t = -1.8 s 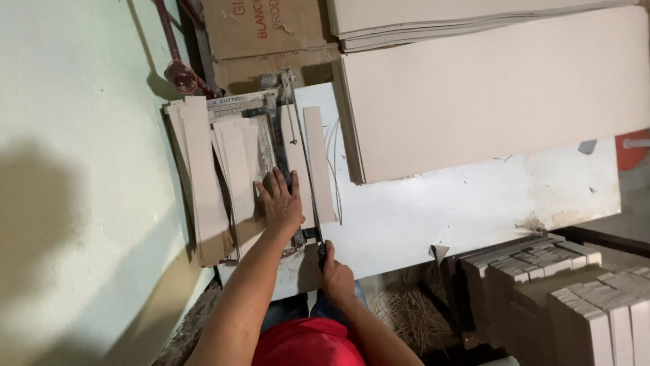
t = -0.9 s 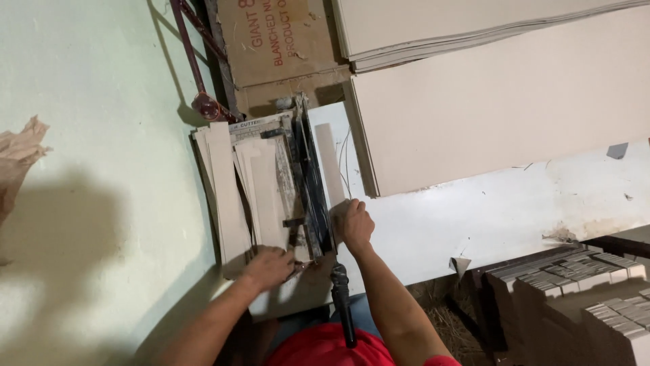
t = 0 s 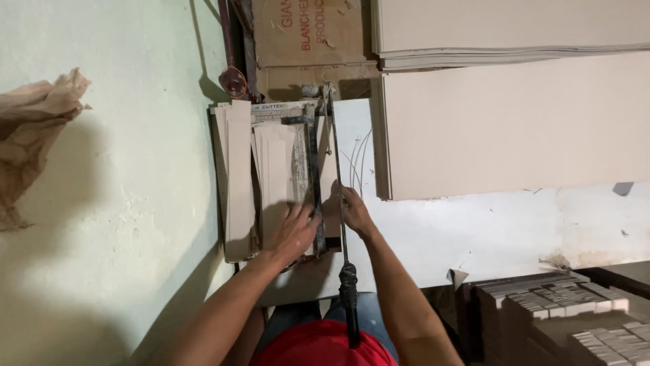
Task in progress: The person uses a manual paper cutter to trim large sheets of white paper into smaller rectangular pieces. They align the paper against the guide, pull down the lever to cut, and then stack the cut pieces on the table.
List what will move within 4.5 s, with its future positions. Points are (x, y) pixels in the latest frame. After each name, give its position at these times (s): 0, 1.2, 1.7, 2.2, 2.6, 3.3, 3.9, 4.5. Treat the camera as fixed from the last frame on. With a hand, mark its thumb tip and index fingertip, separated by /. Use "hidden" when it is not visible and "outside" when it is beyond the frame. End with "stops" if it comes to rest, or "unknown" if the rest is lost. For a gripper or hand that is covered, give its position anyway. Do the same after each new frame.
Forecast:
paper cutter lever with black handle: (344, 247) (339, 226) (345, 248) stops
single paper strip: (328, 183) (326, 165) (321, 190) (276, 219) (279, 184) (276, 163) (277, 187) (277, 187)
thin paper trimmings: (356, 163) (356, 163) (356, 163) (356, 163) (356, 163) (356, 163) (345, 171) (393, 267)
left hand: (314, 230)/(317, 223) (325, 213)/(324, 180) (321, 239)/(332, 234) (250, 226)/(256, 217) (294, 211)/(288, 178) (297, 215)/(298, 199) (286, 328)/(287, 314) (279, 306)/(278, 293)
right hand: (339, 199)/(334, 184) (335, 293)/(350, 262) (381, 308)/(387, 282) (431, 328)/(435, 320) (428, 339)/(432, 328) outside (357, 226)/(374, 209) (422, 319)/(418, 313)

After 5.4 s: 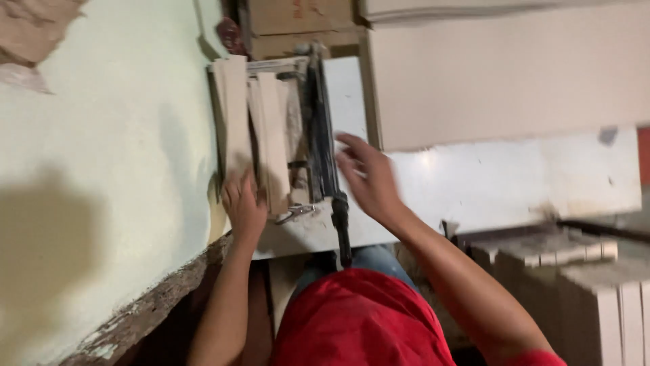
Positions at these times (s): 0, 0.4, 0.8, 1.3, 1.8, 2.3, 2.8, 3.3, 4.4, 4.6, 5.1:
bundle of paper strips: (270, 144) (271, 137) (281, 140) (282, 140) (282, 143) (285, 143) (241, 115) (233, 127) (260, 218) (255, 217) (468, 191)
left hand: (261, 186)/(251, 170) (274, 140)/(251, 127) (267, 124)/(262, 134) (261, 124)/(267, 129) (263, 132)/(267, 135) (270, 131)/(270, 138) (230, 114)/(217, 97) (230, 109)/(216, 122) (255, 219)/(262, 217) (263, 237)/(275, 225) (463, 291)/(429, 198)
right hand: (341, 154)/(338, 135) (284, 113)/(295, 116) (283, 110)/(295, 127) (266, 125)/(294, 136) (261, 128)/(293, 135) (266, 121)/(292, 133) (226, 84)/(257, 100) (226, 106)/(250, 122) (246, 226)/(280, 204) (244, 281)/(290, 218) (458, 286)/(467, 222)

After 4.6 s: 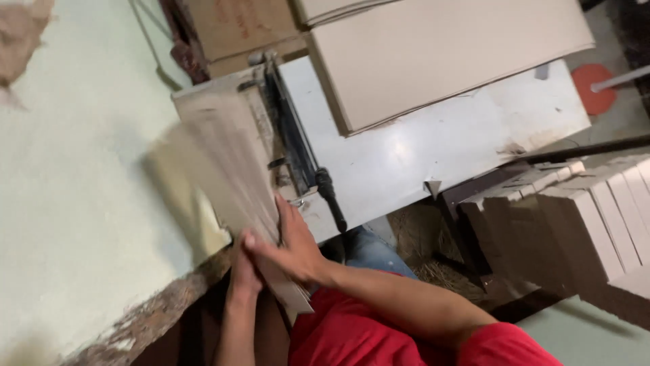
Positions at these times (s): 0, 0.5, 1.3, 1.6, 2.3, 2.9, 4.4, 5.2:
bundle of paper strips: (244, 203) (438, 121) (408, 148) (412, 144) (407, 142) (468, 135) (413, 145) (405, 146)
left hand: (255, 215)/(265, 210) (442, 198)/(391, 128) (405, 173)/(403, 136) (409, 166)/(402, 135) (417, 165)/(408, 125) (481, 173)/(444, 108) (422, 164)/(422, 125) (410, 173)/(405, 141)
right hand: (244, 241)/(276, 187) (439, 202)/(435, 152) (436, 166)/(436, 141) (409, 165)/(411, 136) (451, 135)/(465, 120) (473, 171)/(474, 99) (459, 160)/(446, 116) (444, 163)/(439, 123)

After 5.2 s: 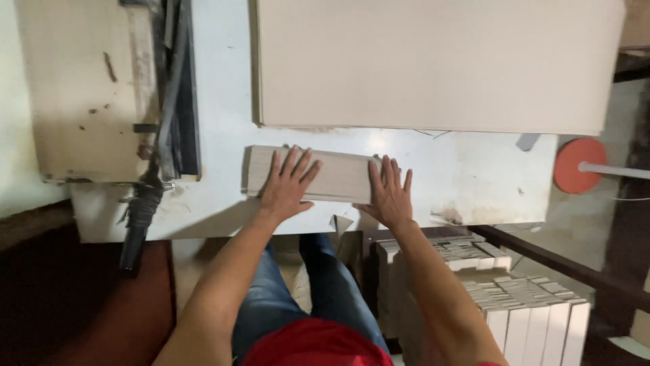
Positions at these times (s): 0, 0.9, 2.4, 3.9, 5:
bundle of paper strips: (320, 176) (317, 179) (330, 197) (388, 228) outside
left hand: (312, 211)/(321, 171) (302, 210)/(313, 169) (337, 232)/(343, 178) (396, 259)/(380, 186) outside/(399, 352)
right hand: (357, 214)/(370, 165) (329, 208)/(338, 162) (407, 231)/(395, 210) (402, 251)/(410, 226) outside

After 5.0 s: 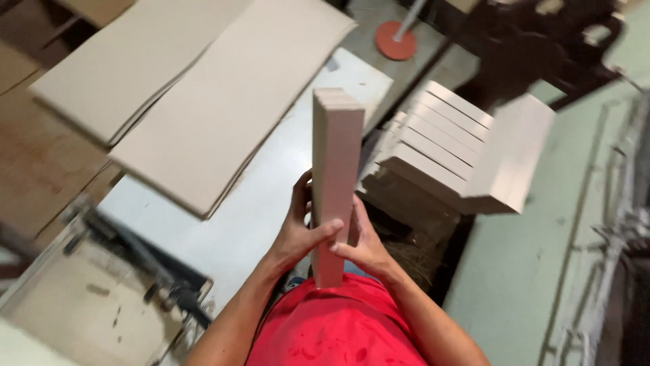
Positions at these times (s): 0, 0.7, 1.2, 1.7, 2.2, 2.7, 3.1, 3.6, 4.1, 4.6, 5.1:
bundle of paper strips: (335, 183) (420, 156) (471, 134) (469, 144) (464, 144) (468, 144) (474, 141) (482, 145) (482, 145) (482, 145) hidden
left hand: (345, 222)/(312, 170) (454, 164)/(422, 144) (538, 121)/(490, 125) (541, 123)/(491, 130) (528, 126)/(487, 126) (519, 129)/(483, 129) (523, 145)/(483, 131) (367, 218)/(354, 201) (282, 257)/(261, 239) (217, 217)/(191, 206) (123, 143)/(109, 151)
right hand: (327, 247)/(341, 186) (501, 206)/(504, 188) (573, 167)/(567, 163) (556, 150)/(537, 151) (539, 153)/(529, 152) (544, 146)/(537, 144) (541, 153)/(532, 152) (530, 148)/(562, 135) (356, 172)/(367, 142) (272, 161)/(273, 139) (200, 129)/(194, 109)

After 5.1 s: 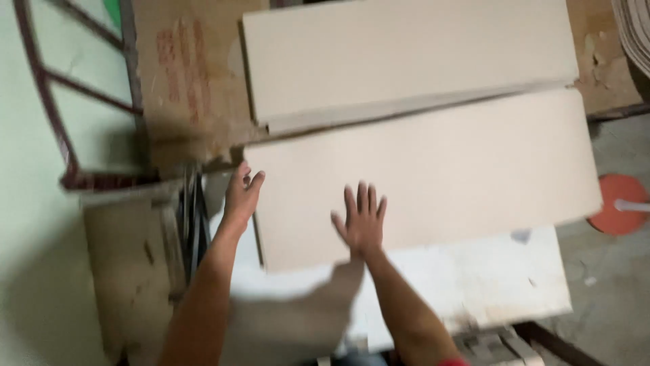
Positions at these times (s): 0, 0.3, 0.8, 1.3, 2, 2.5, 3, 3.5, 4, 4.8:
large white paper sheets: (411, 56) (411, 56) (400, 64) (401, 60) (398, 21) (362, 69) (502, 167) (437, 190) (443, 183) (402, 207)
left hand: (263, 173)/(248, 163) (278, 114)/(257, 108) (281, 94)/(264, 100) (263, 86)/(248, 99) (290, 19)/(279, 34) (135, 244)/(136, 227) (246, 246)/(250, 240) (272, 252)/(247, 250) (278, 257)/(255, 246) (289, 258)/(265, 244)
right hand: (334, 215)/(348, 188) (335, 210)/(348, 185) (332, 210)/(345, 187) (333, 211)/(347, 187) (342, 186)/(355, 173) outside (629, 188)/(637, 181) (516, 225)/(507, 220) (510, 219)/(507, 232) (366, 301)/(392, 283)

